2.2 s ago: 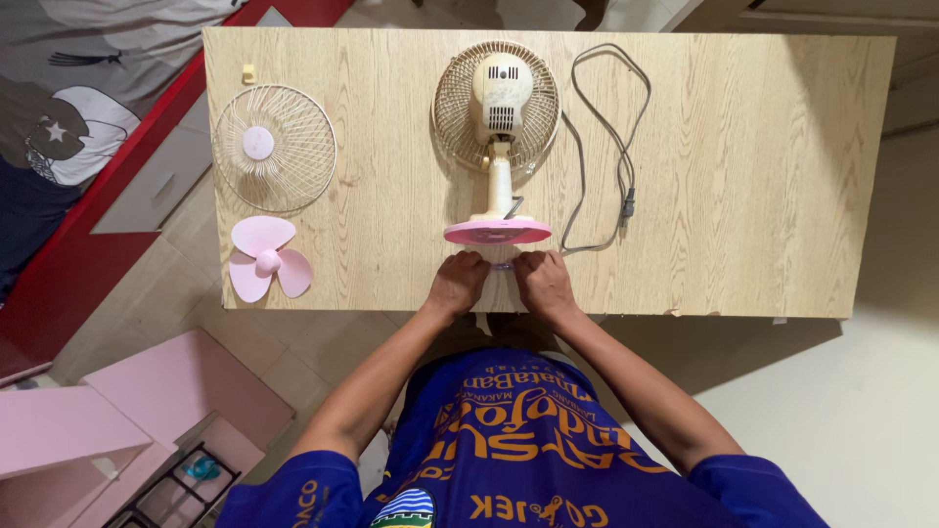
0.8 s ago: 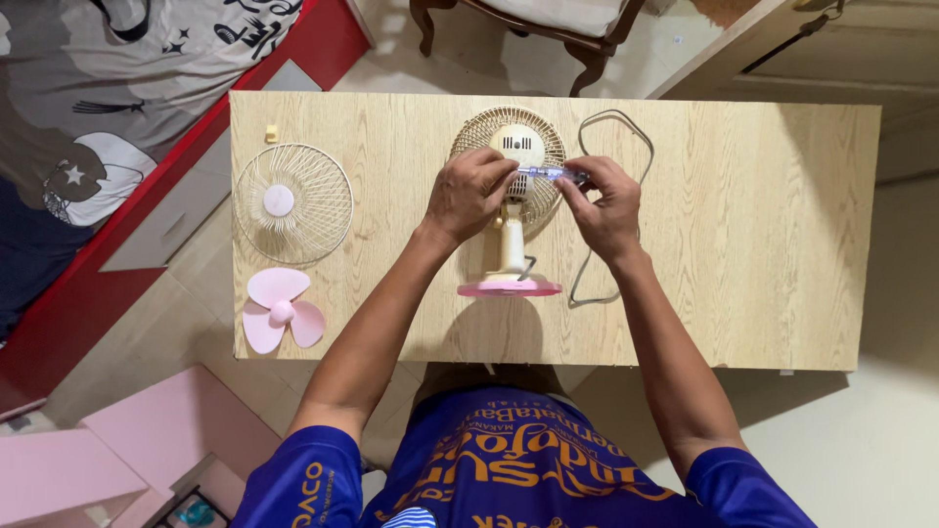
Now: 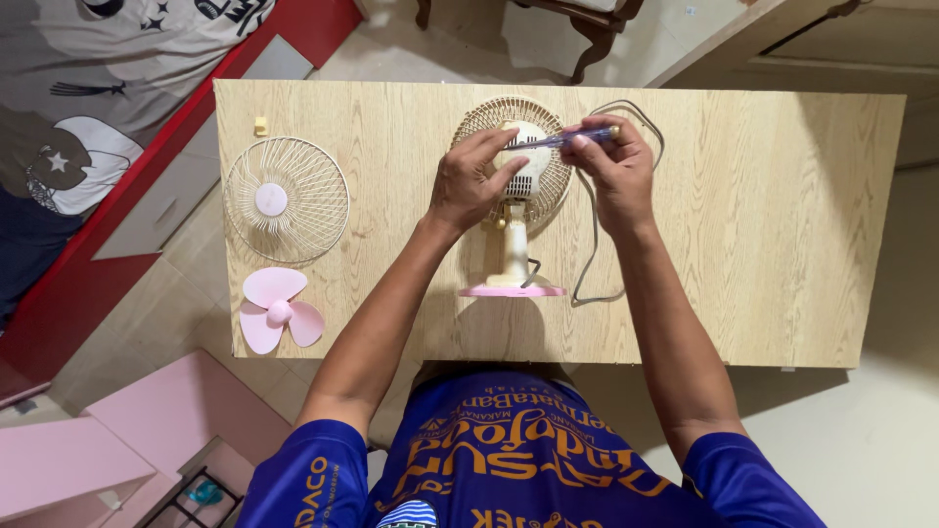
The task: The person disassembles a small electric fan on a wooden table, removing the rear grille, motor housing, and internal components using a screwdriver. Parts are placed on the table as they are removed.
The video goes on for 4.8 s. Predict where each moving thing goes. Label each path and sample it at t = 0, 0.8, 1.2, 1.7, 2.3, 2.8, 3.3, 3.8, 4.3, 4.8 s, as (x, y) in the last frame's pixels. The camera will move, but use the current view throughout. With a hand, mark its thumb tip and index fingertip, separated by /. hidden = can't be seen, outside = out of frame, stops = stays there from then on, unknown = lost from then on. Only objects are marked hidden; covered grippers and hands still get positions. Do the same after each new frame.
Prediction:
blue-handled screwdriver: (565, 139) (564, 133) (558, 132) (543, 128) (532, 126) (534, 127) (529, 126) (529, 126) (531, 123) (532, 117)
left hand: (522, 164)/(516, 134) (527, 192)/(502, 132) stops
right hand: (581, 139)/(585, 122) (560, 137)/(568, 118) (555, 135)/(563, 118) (539, 124)/(556, 123) (530, 127)/(544, 122) (535, 118)/(559, 114) (524, 110)/(549, 110) (525, 109)/(551, 107) (520, 110)/(548, 101) (522, 118)/(537, 93)

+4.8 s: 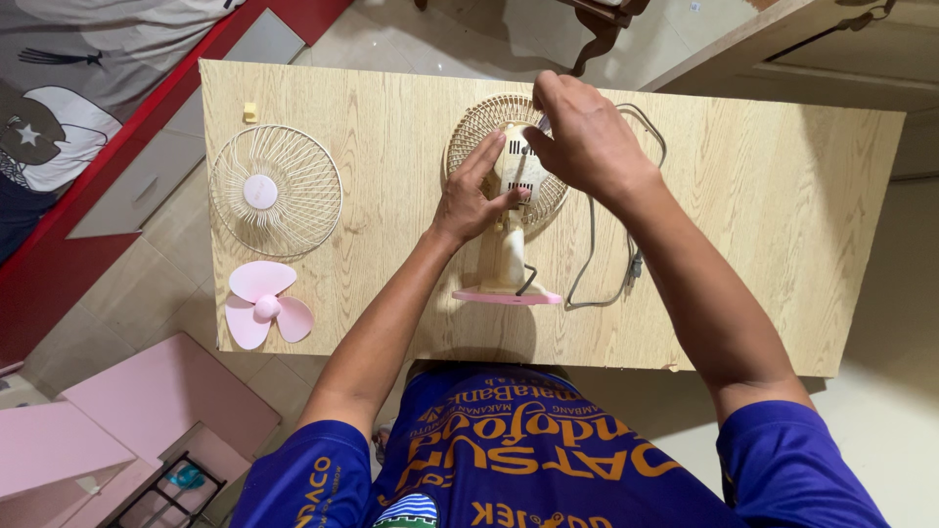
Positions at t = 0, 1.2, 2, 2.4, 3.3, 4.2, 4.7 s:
blue-handled screwdriver: (540, 128) (537, 132) (536, 138) (541, 139) (557, 144) (560, 227) (546, 303)
left hand: (531, 199)/(504, 135) (529, 196)/(504, 134) (525, 196)/(503, 133) (523, 195)/(503, 134) (523, 195)/(500, 133) (527, 233)/(524, 225) (519, 313)/(521, 301)
right hand: (529, 128)/(546, 103) (529, 121)/(561, 112) (547, 135)/(546, 125) (540, 143)/(561, 132) (562, 149)/(565, 136) (592, 245)/(591, 237) (576, 324)/(576, 316)

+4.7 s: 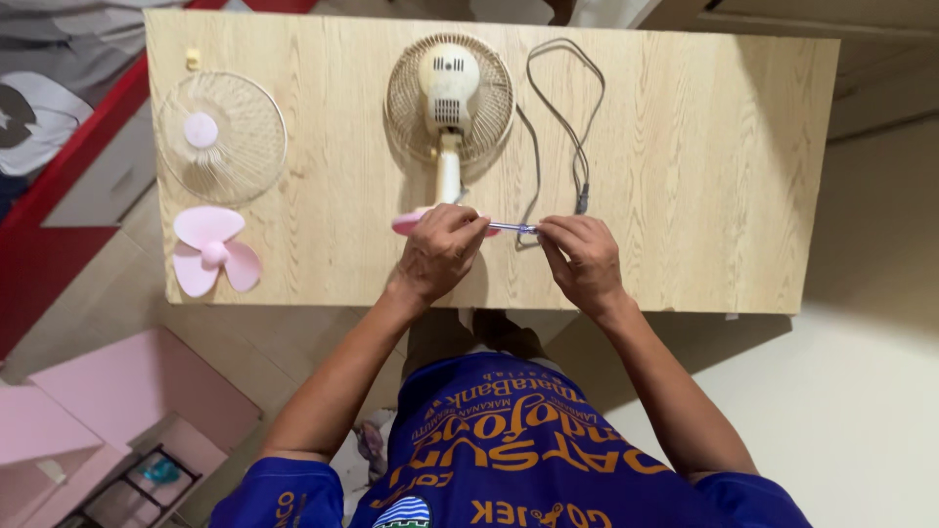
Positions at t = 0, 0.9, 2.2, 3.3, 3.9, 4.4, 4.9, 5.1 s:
blue-handled screwdriver: (515, 227) (491, 275) (512, 252) stops
cream desk fan body with pink base: (449, 132) (449, 132) (449, 132) (463, 108) (473, 52) (485, 44) (488, 115) (485, 136)
cream motor housing cover: (449, 82) (449, 82) (449, 82) (462, 64) (476, 31) (488, 73) (487, 155) (484, 173)
small white oscillation knob: hidden hidden hidden hidden (469, 12) (482, 70) (483, 165) (479, 184)
left hand: (485, 231)/(486, 218) (461, 280)/(467, 276) (445, 103)/(416, 76) (450, 78)/(403, 74) (468, 81)/(395, 0) (480, 142)/(394, 17) (479, 210)/(396, 101) (472, 223)/(397, 119)
right hand: (543, 237)/(542, 227) (509, 285)/(506, 277) (494, 90)/(509, 73) (482, 75)/(517, 64) (497, 81)/outside (507, 144)/(588, 15) (499, 212)/(574, 95) (493, 221)/(567, 115)

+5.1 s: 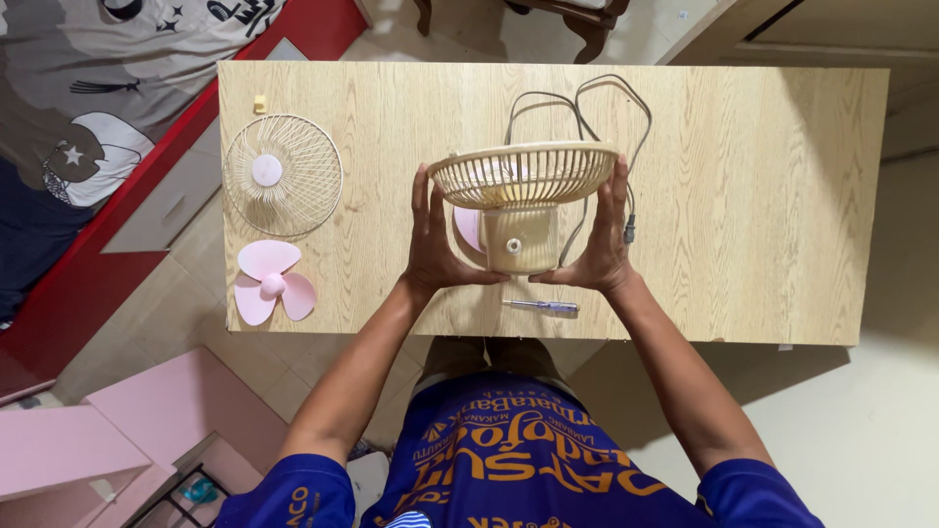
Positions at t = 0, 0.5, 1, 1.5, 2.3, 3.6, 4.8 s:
cream desk fan body with pink base: (521, 202) (517, 203) (524, 171) (525, 146) (515, 140) stops
cream motor housing cover: (521, 241) (518, 238) (521, 208) (523, 189) stops
small white oscillation knob: (514, 245) (510, 244) (514, 213) (513, 184) (516, 177) stops
left hand: (506, 280)/(437, 186) (503, 277)/(436, 187) (507, 248)/(440, 148) (509, 233)/(438, 116) (502, 218)/(434, 118) (519, 184)/(516, 169) (511, 189)/(510, 174)
right hand: (527, 278)/(603, 184) (524, 268)/(577, 205) (526, 248)/(621, 162) (529, 242)/(614, 121) (531, 219)/(594, 139) (522, 226)/(539, 180) (522, 227)/(537, 181)

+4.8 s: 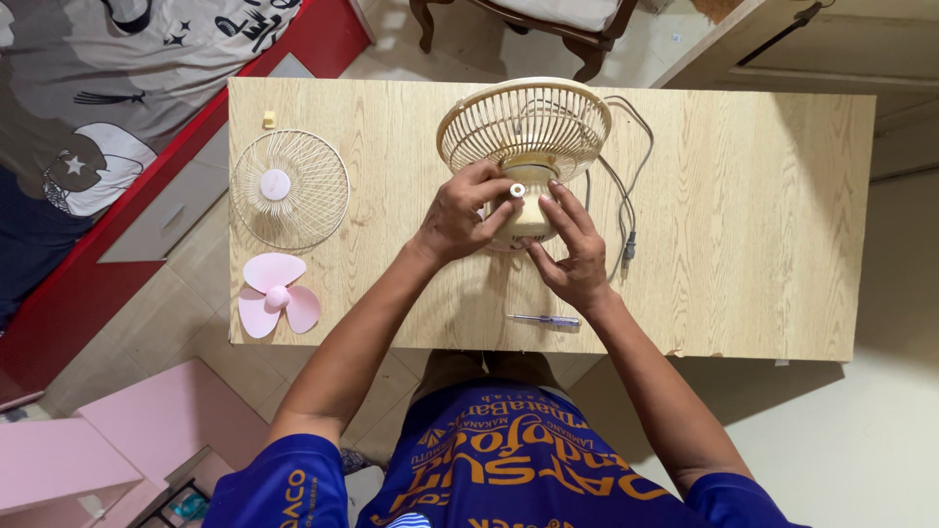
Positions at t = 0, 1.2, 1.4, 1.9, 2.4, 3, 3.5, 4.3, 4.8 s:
small white oscillation knob: (516, 191) (513, 188) (525, 184) (476, 191) (471, 205) (450, 257) (395, 238) (366, 162) (357, 128)
left hand: (514, 204)/(513, 190) (519, 193)/(510, 187) (533, 192)/(527, 183) (490, 196)/(490, 174) (471, 215)/(471, 202) (443, 254)/(446, 245) (385, 251)/(391, 227) (352, 175)/(353, 156) (349, 137)/(351, 120)
right hand: (524, 242)/(539, 197) (523, 238)/(537, 193) (522, 238)/(537, 191) (522, 239)/(544, 195) (532, 234)/(550, 209) (450, 275)/(446, 249) (390, 250)/(387, 230) (359, 167)/(358, 149) (352, 133)/(351, 115)

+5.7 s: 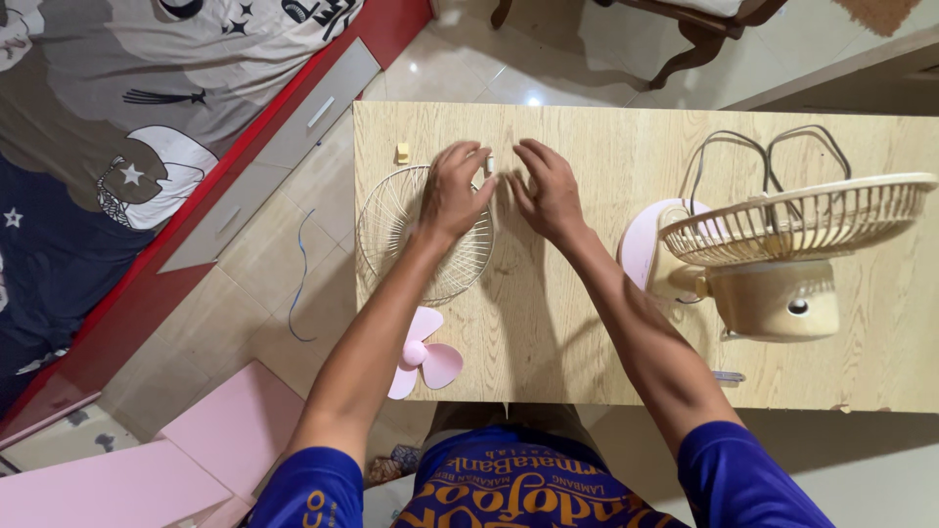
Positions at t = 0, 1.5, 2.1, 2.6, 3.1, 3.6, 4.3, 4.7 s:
cream motor housing cover: (775, 299) (775, 299) (775, 299) (802, 295) (799, 291) (814, 299) (808, 309) (807, 333)
left hand: (493, 182)/(486, 153) (727, 390)/(721, 347) (774, 345)/(736, 281) (778, 317)/(732, 263) (777, 314)/(735, 261) (789, 321)/(743, 268) (774, 333)/(738, 278) (776, 360)/(744, 308)
right hand: (510, 175)/(518, 146) (777, 401)/(806, 382) (786, 342)/(871, 304) (778, 320)/(839, 272) (777, 316)/(833, 271) (788, 324)/(844, 282) (782, 340)/(843, 305) (778, 363)/(836, 330)

